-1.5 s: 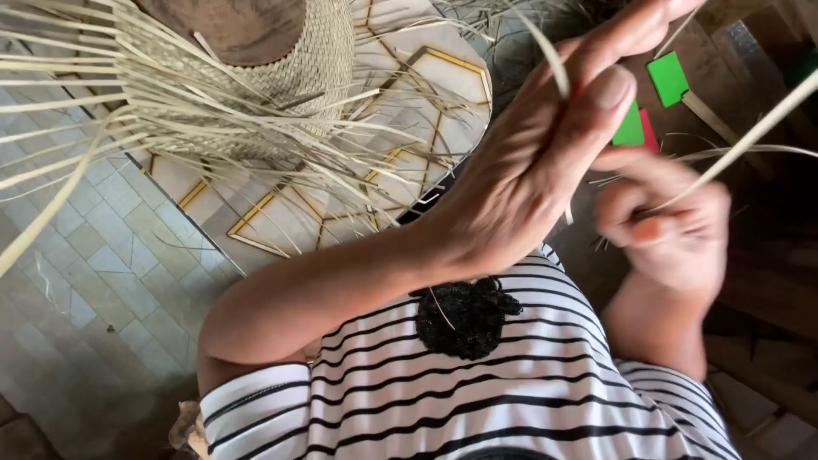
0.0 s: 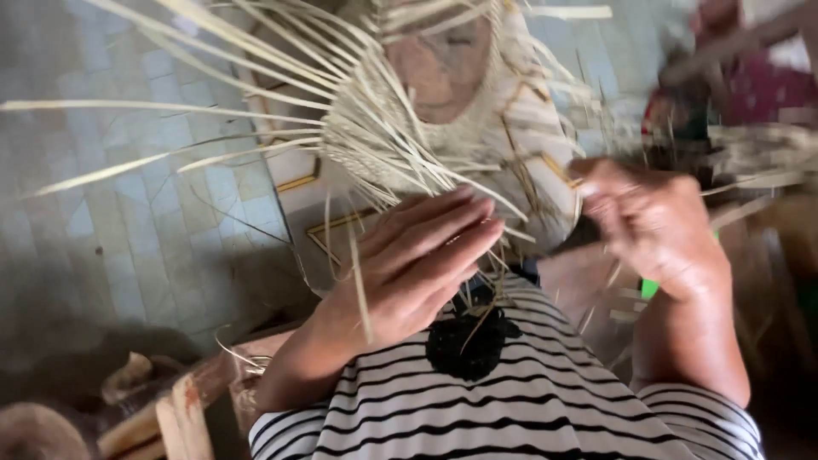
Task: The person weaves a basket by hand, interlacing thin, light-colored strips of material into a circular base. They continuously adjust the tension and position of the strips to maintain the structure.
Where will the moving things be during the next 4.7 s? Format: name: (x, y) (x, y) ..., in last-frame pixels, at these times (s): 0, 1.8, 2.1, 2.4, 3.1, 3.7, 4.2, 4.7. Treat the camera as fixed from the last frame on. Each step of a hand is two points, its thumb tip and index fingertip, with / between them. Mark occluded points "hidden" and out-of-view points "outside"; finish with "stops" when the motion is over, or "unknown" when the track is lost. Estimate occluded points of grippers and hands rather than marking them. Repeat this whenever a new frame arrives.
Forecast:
woven straw basket on wooden mold: (415, 102) (415, 102) (415, 102) (415, 102) (435, 86) (391, 115) (393, 108) (403, 112)
long pale weaving strip: (562, 181) (420, 157) (434, 127) (435, 100) (342, 122) (414, 150) (330, 117) (409, 150)
left hand: (484, 256)/(494, 225) (395, 167)/(388, 176) (352, 162)/(357, 171) (313, 160)/(310, 142) (338, 150)/(337, 137) (304, 190)/(312, 183) (322, 145)/(321, 135) (312, 146)/(322, 151)
right hand: (586, 189)/(569, 187) (451, 140)/(431, 131) (453, 124)/(443, 129) (445, 100)/(441, 103) (352, 110)/(362, 105) (365, 65)/(368, 89) (340, 102)/(349, 114) (358, 89)/(357, 106)

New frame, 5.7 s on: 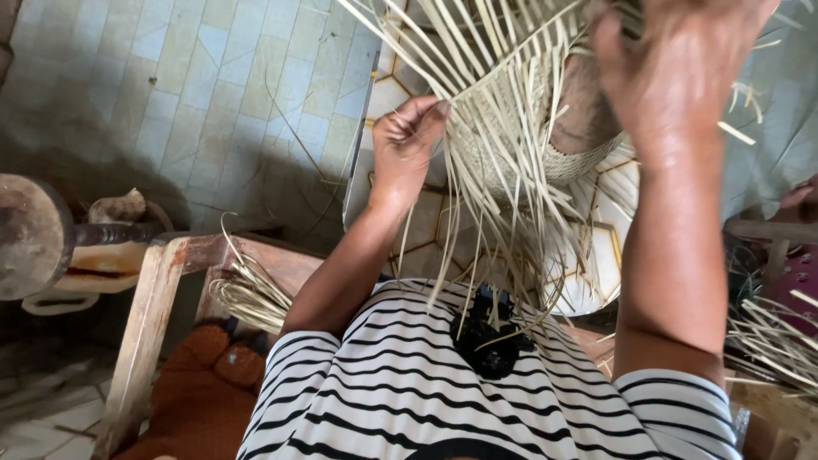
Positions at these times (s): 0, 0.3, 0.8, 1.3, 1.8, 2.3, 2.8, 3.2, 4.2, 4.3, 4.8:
woven straw basket on wooden mold: (550, 102) (559, 91) (553, 93) (567, 88) (582, 84) (582, 87) (588, 90) stops
long pale weaving strip: (523, 154) (525, 152) (521, 147) (554, 121) hidden hidden hidden hidden hidden hidden hidden
left hand: (445, 109)/(452, 101) (446, 110)/(449, 102) (444, 110)/(445, 105) (448, 110)/(448, 106) (455, 117)/(454, 102) (455, 121)/(460, 111) (454, 116)/(458, 109) (463, 118)/(459, 108) (462, 105)/(469, 100) (465, 102)/(471, 101) (474, 105)/(475, 99)

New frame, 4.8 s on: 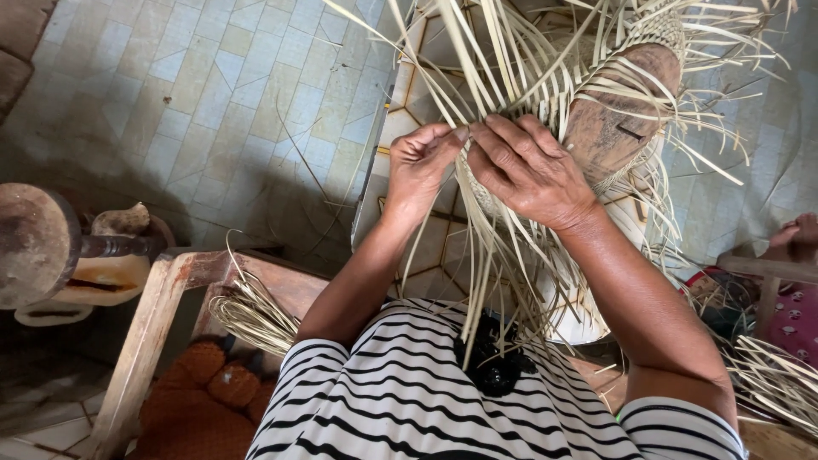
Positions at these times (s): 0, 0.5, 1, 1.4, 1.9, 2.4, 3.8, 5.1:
left hand: (473, 133)/(474, 128) (464, 144)/(470, 141) (470, 131)/(473, 124) (468, 123)/(475, 124) (476, 132)/(470, 136) (471, 130)/(472, 117) (485, 126)/(493, 124) (488, 116)/(488, 127)
right hand: (473, 155)/(469, 150) (474, 130)/(475, 132) (485, 154)/(480, 152) (476, 171)/(474, 168) (461, 94)/(454, 93) (488, 124)/(471, 118) (497, 161)/(487, 160) (502, 157)/(509, 163)

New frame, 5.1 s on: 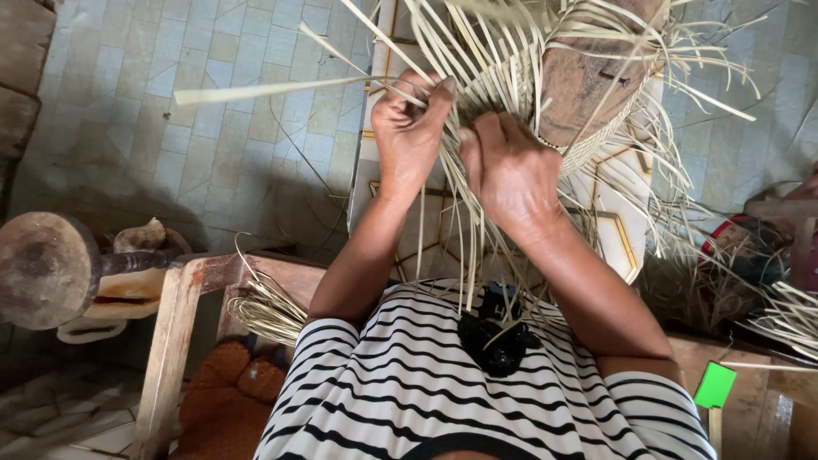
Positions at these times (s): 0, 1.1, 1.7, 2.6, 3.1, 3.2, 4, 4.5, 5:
woven straw basket on wooden mold: (556, 83) (552, 83) (545, 82) (562, 98) (563, 102) (560, 99) (557, 89) (551, 102) (577, 104)
left hand: (450, 87)/(451, 98) (462, 76)/(455, 104) (456, 87)/(460, 108) (475, 98)/(480, 98) (474, 99)/(470, 124) (473, 95)/(477, 113) (502, 177)/(475, 137) (496, 173)/(484, 150) (527, 174)/(521, 149)
right hand: (470, 128)/(480, 133) (509, 185)/(501, 173) (578, 277)/(559, 268) (608, 287)/(606, 302) (625, 278)/(612, 277) (647, 288)/(634, 286) (555, 192)/(564, 162) (573, 147)/(569, 131) (576, 120)/(579, 116)

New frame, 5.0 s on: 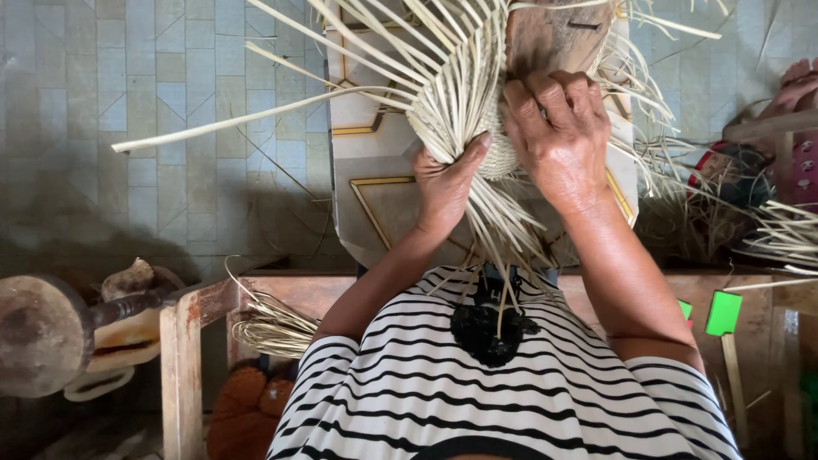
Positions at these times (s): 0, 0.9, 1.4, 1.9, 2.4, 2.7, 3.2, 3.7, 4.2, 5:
woven straw basket on wooden mold: (511, 70) (604, 96) (575, 92) (560, 86) (554, 85) (560, 85) (553, 83) (521, 79) (498, 86) (494, 68)
left hand: (479, 151)/(467, 127) (554, 163)/(555, 151) (530, 176)/(523, 149) (526, 159)/(509, 131) (525, 152)/(505, 121) (529, 154)/(509, 124) (527, 148)/(506, 117) (491, 150)/(470, 126) (469, 190)/(472, 183) (468, 148)/(450, 126)
right hand: (512, 88)/(513, 84) (632, 103)/(623, 93) (650, 134)/(641, 125) (559, 142)/(555, 138) (546, 147)/(548, 139) (546, 146)/(545, 143) (542, 145)/(542, 140) (509, 141)/(508, 139) (738, 139)/(732, 132) (516, 174)/(502, 174)

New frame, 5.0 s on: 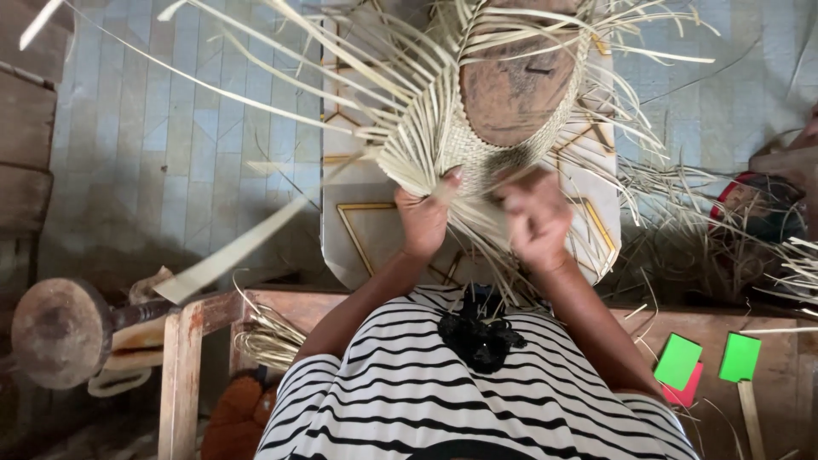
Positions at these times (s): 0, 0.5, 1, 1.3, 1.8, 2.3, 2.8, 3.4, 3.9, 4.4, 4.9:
woven straw basket on wooden mold: (492, 102) (492, 101) (505, 98) (520, 101) (513, 96) (508, 98) (514, 99) stops
left hand: (467, 176)/(450, 155) (416, 199)/(454, 192) (417, 204)/(359, 160) (514, 105)/(534, 68) (547, 56)/(551, 68) (548, 59)/(558, 67) (551, 64)/(555, 80) (544, 60)/(553, 70) (541, 60)/(544, 68) (544, 62)/(550, 73) (544, 67)/(555, 73)
right hand: (510, 202)/(498, 202) (549, 88)/(539, 83) (523, 76)/(517, 59) (553, 64)/(552, 58) (711, 32)/(704, 53) (605, 61)/(591, 48) (688, 0)/(673, 44) (700, 30)/outside (651, 52)/(649, 34) (664, 49)/(651, 46) outside

